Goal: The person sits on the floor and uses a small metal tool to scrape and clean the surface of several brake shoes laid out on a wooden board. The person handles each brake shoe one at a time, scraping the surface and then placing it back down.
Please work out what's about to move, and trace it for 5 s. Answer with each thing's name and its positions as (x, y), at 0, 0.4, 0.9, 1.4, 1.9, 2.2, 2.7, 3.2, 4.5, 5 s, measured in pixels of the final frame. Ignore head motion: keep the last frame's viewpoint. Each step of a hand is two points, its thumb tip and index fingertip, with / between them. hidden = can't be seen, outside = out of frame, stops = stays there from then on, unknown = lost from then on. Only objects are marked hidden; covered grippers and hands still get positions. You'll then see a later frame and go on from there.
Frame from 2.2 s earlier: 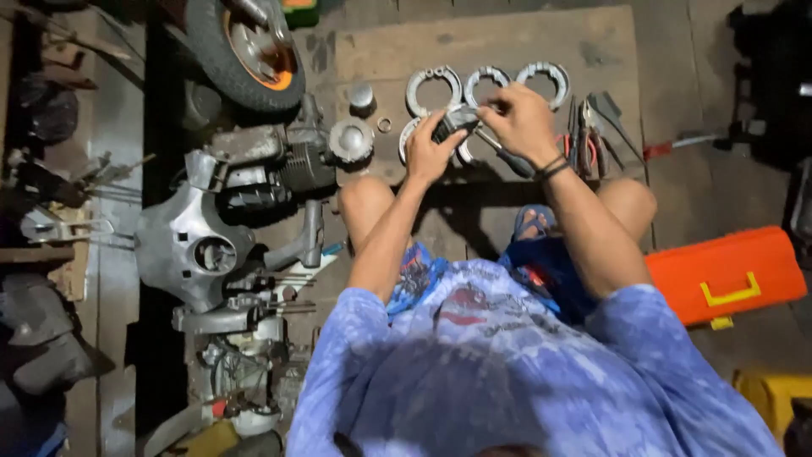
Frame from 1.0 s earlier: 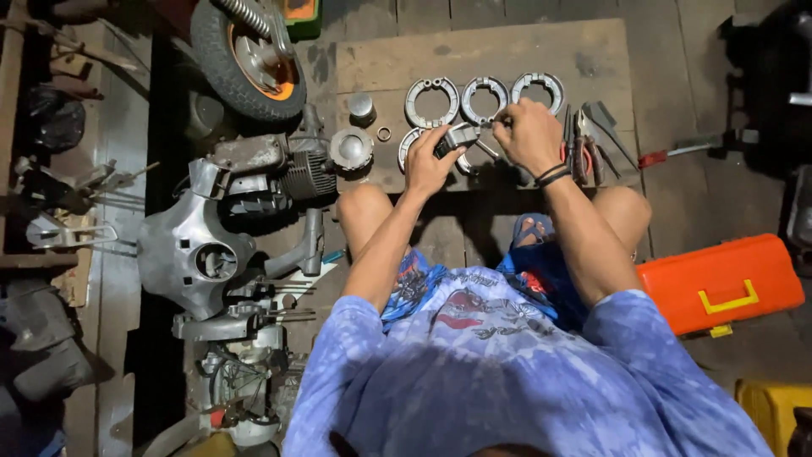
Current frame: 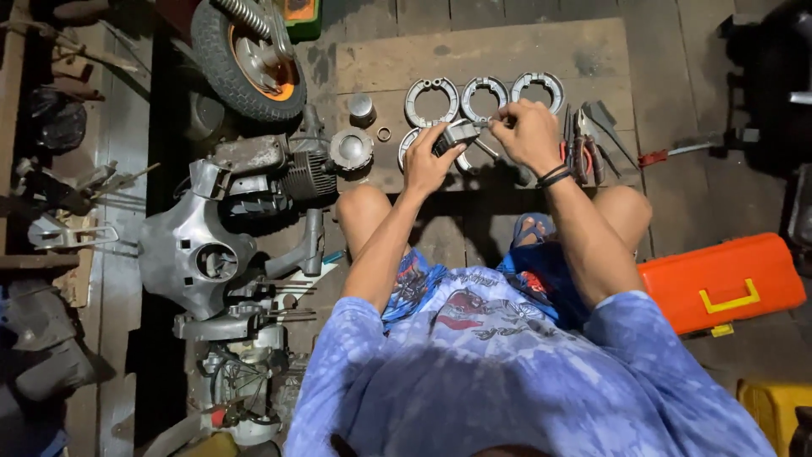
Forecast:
small metal scraping tool: (497, 121) (487, 125) (496, 114) (478, 119) (499, 122) (496, 118) (482, 121) (498, 116) (486, 115) (498, 117)
right hand: (491, 127)/(501, 123) (481, 130)/(487, 126) (501, 113)/(509, 111) (471, 125)/(480, 121) (498, 123)/(508, 123) (498, 118)/(508, 119) (478, 128)/(484, 126) (501, 116)/(513, 116) (485, 112)/(498, 114) (497, 115)/(514, 115)

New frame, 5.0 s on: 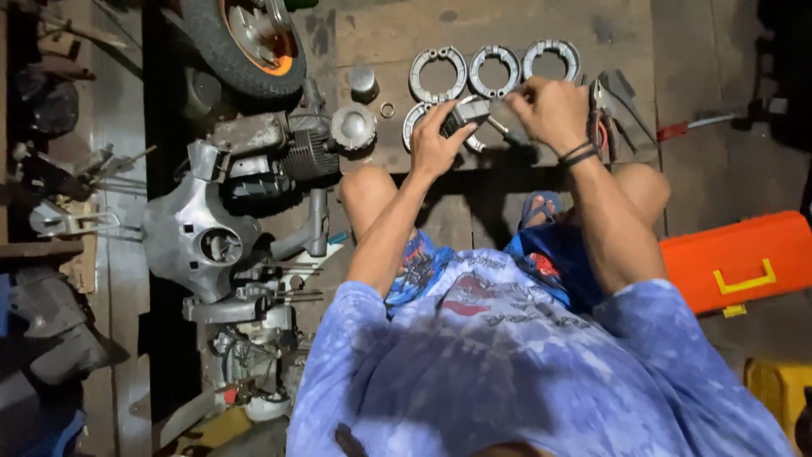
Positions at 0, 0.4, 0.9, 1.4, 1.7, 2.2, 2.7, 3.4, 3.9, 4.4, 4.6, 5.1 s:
small metal scraping tool: (510, 98) (503, 96) (493, 100) (501, 98) (506, 97) (484, 106) (504, 100) (503, 95) (509, 89) (490, 90) (495, 97) (505, 95)
right hand: (508, 96)/(527, 95) (496, 100)/(510, 96) (495, 103)/(513, 99) (501, 97)/(512, 97) (507, 96)/(519, 96) (483, 111)/(494, 113) (504, 97)/(522, 100) (507, 92)/(522, 90) (510, 86)/(523, 89) (489, 88)/(501, 88) (498, 97)/(510, 93) (504, 91)/(514, 96)

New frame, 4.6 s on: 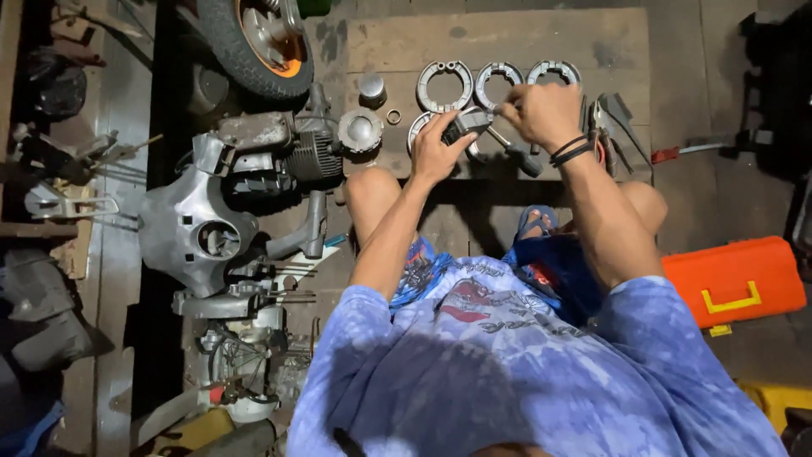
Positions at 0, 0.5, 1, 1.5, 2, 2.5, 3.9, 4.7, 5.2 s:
small metal scraping tool: (500, 107) (510, 104) (488, 114) (512, 110) (523, 95) (492, 105) (496, 111) (504, 110) (496, 116)
right hand: (503, 106)/(515, 103) (509, 101)/(518, 106) (483, 115)/(498, 116) (518, 105)/(531, 109) (522, 95)/(534, 97) (489, 106)/(493, 98) (491, 113)/(493, 105) (510, 107)/(515, 105) (493, 123)/(499, 119)

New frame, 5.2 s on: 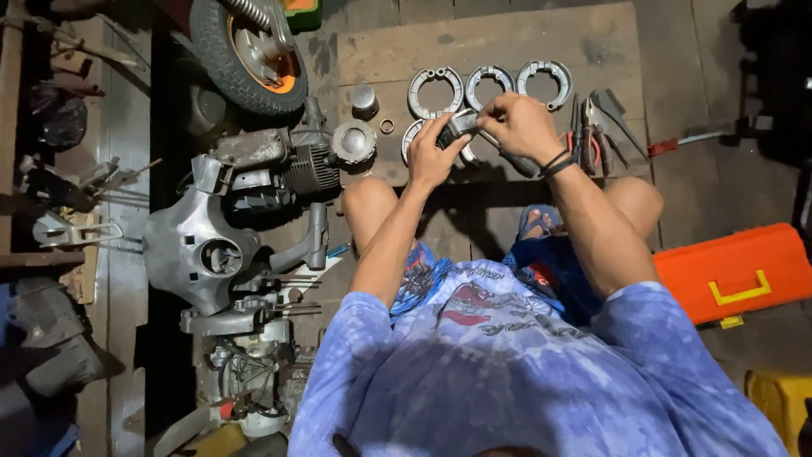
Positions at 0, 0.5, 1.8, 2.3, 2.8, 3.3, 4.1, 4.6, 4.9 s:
small metal scraping tool: (486, 117) (507, 114) (493, 113) (498, 111) (481, 124) (499, 114) (497, 116) (489, 123) (489, 121)
right hand: (483, 124)/(489, 120) (508, 119)/(513, 116) (496, 116)/(498, 110) (498, 118)/(501, 110) (475, 133)/(479, 126) (503, 116)/(511, 112) (496, 123)/(503, 117) (486, 128)/(494, 123) (482, 127)/(490, 123)

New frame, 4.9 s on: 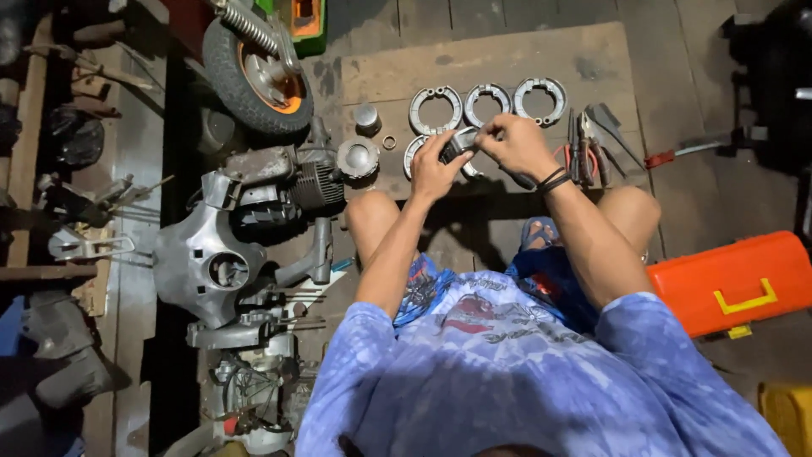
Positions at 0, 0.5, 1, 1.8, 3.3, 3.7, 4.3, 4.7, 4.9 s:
small metal scraping tool: (486, 135) (501, 130) (486, 129) (480, 135) (501, 129) (500, 124) (483, 129) (494, 128) (481, 126)
right hand: (480, 140)/(487, 136) (500, 132)/(514, 133) (482, 134)/(487, 128) (474, 143)/(482, 136) (502, 135)/(506, 130) (497, 136)/(502, 129) (481, 132)/(489, 130) (494, 128)/(503, 127) (476, 131)/(484, 126)

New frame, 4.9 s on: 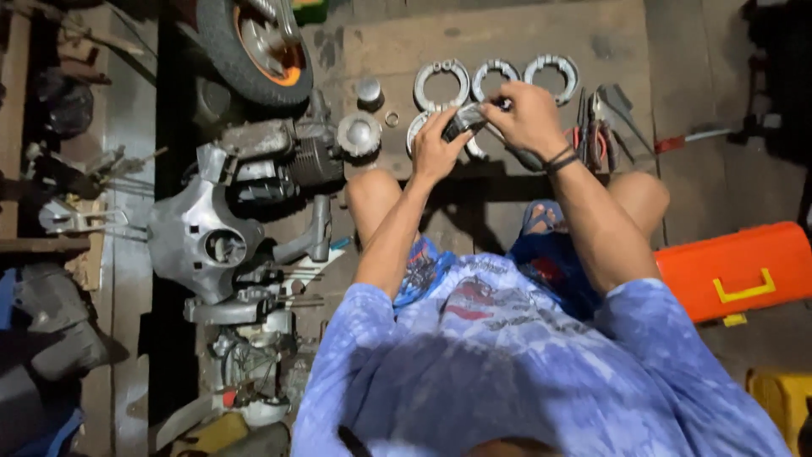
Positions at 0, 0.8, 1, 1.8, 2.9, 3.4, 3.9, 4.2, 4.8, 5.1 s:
small metal scraping tool: (491, 105) (490, 105) (498, 101) (485, 108) (492, 109) (500, 107) (514, 103) (498, 107) (486, 109) (489, 101)
right hand: (486, 111)/(494, 106) (489, 108)/(497, 104) (494, 103)/(503, 97) (481, 114)/(489, 109) (485, 114)/(493, 107) (497, 114)/(504, 108) (513, 105)/(520, 104) (498, 108)/(506, 104) (479, 120)/(486, 112) (488, 112)/(497, 107)

